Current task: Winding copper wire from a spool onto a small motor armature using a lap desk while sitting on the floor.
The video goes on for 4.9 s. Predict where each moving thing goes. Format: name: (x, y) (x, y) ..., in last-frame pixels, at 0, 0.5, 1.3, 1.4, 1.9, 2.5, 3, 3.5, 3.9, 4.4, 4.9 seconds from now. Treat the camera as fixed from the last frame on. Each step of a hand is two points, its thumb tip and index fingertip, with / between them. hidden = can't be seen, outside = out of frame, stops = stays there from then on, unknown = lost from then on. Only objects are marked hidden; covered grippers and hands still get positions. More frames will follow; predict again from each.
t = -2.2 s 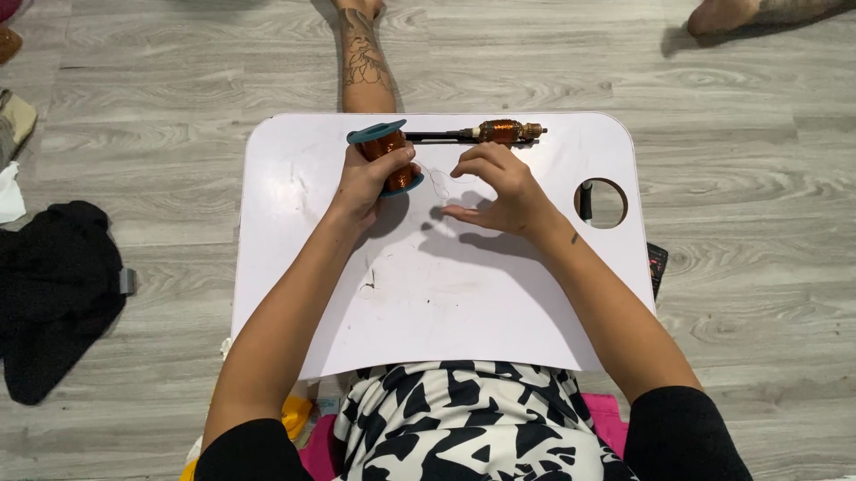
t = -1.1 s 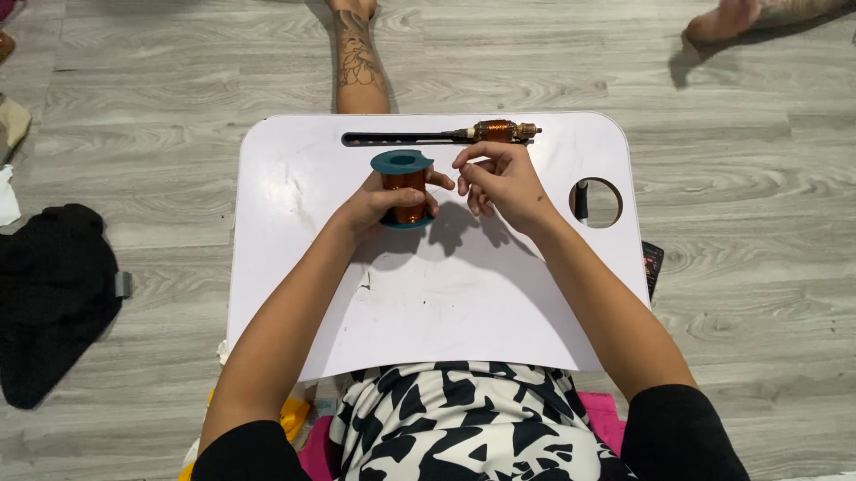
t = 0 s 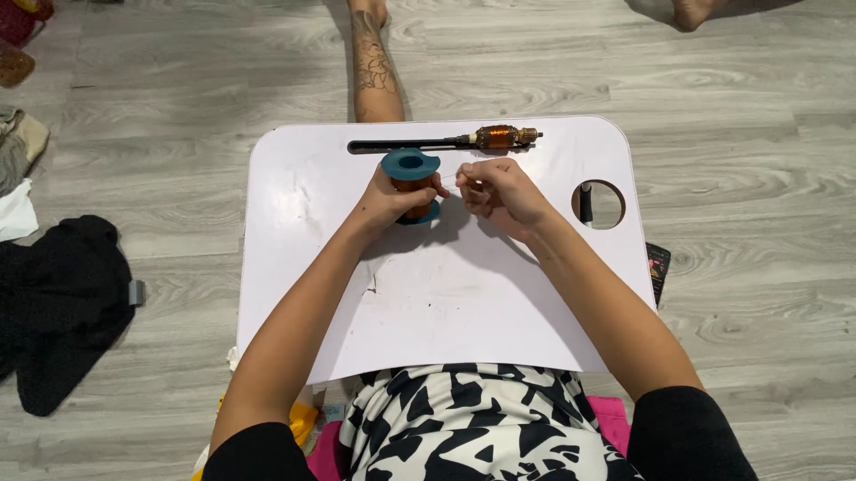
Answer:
teal spool of copper wire: (413, 187) (396, 181) (343, 169) (361, 181) (408, 189) (423, 210) (440, 213) (429, 185) (412, 172) (358, 150) (184, 136)
copper-wound motor armature: (498, 138) (498, 138) (498, 142) (499, 143) (494, 141) (494, 141) (494, 141) (494, 141) (494, 141) (500, 144) (532, 136)
left hand: (438, 196)/(439, 186) (421, 187)/(420, 167) (368, 182)/(364, 163) (386, 195)/(381, 176) (420, 219)/(425, 183) (421, 239)/(435, 190) (445, 234)/(430, 191) (445, 193)/(441, 187) (436, 191)/(422, 171) (379, 166)/(362, 144) (219, 136)/(191, 122)
right hand: (465, 169)/(460, 187) (470, 168)/(457, 174) (456, 198)/(451, 185) (443, 218)/(438, 171) (439, 193)/(434, 193) (452, 203)/(452, 195) (458, 186)/(459, 182) (449, 197)/(447, 193) (511, 149)/(505, 124) (519, 151)/(518, 135) (559, 144)/(551, 123)

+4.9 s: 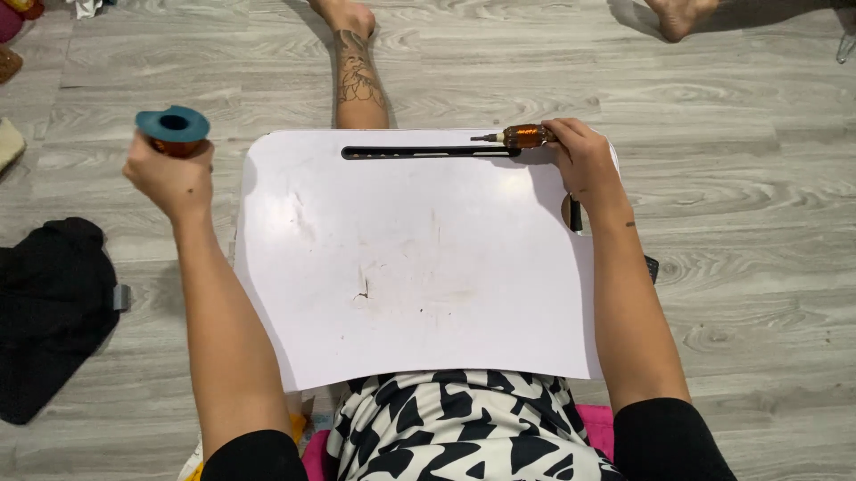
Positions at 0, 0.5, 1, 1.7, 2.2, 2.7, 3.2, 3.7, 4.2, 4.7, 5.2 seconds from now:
teal spool of copper wire: (174, 139) (102, 158) (205, 121) (361, 224) (347, 225) (396, 285) (394, 222) (387, 244) (405, 235) (385, 176) (388, 201)
copper-wound motor armature: (524, 136) (540, 127) (494, 140) (498, 130) stops
left hand: (210, 138)/(181, 124) (134, 142)/(111, 145) (251, 112)/(210, 104) (379, 251)/(371, 221) (368, 253)/(358, 211) (395, 318)/(401, 254) (402, 238)/(371, 206) (390, 263)/(370, 215) (413, 253)/(389, 211) (389, 180)/(386, 150) (396, 216)/(406, 186)
right hand: (551, 144)/(543, 123) (568, 137)/(560, 115) (515, 153)/(510, 127) (401, 248)/(404, 232) (406, 264)/(434, 262) (424, 230)/(430, 228) (424, 226)/(426, 232) (424, 223)/(422, 221) (422, 220)/(430, 219) (434, 193)/(429, 194) (445, 191)/(440, 191)

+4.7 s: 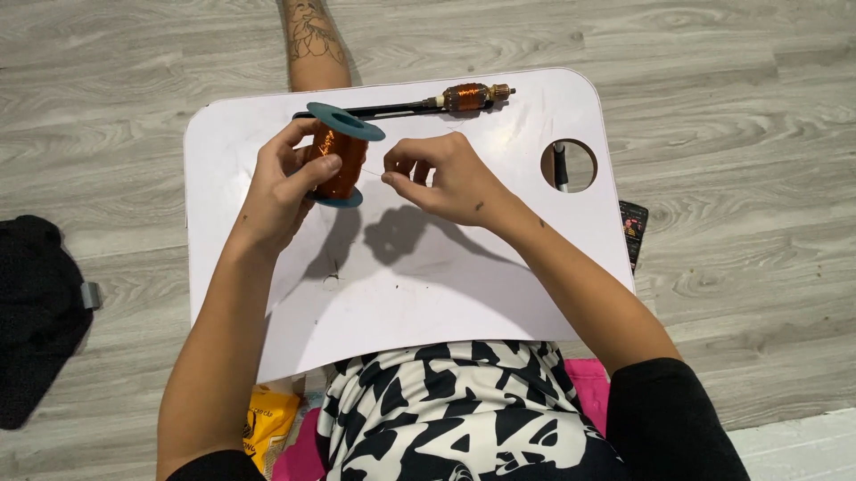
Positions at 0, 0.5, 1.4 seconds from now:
teal spool of copper wire: (338, 156) (341, 184) (340, 178)
left hand: (340, 161)/(338, 127) (351, 200)/(361, 166) (372, 182)/(366, 161)
right hand: (394, 171)/(389, 172) (406, 167)/(401, 167) (422, 172)/(411, 162)

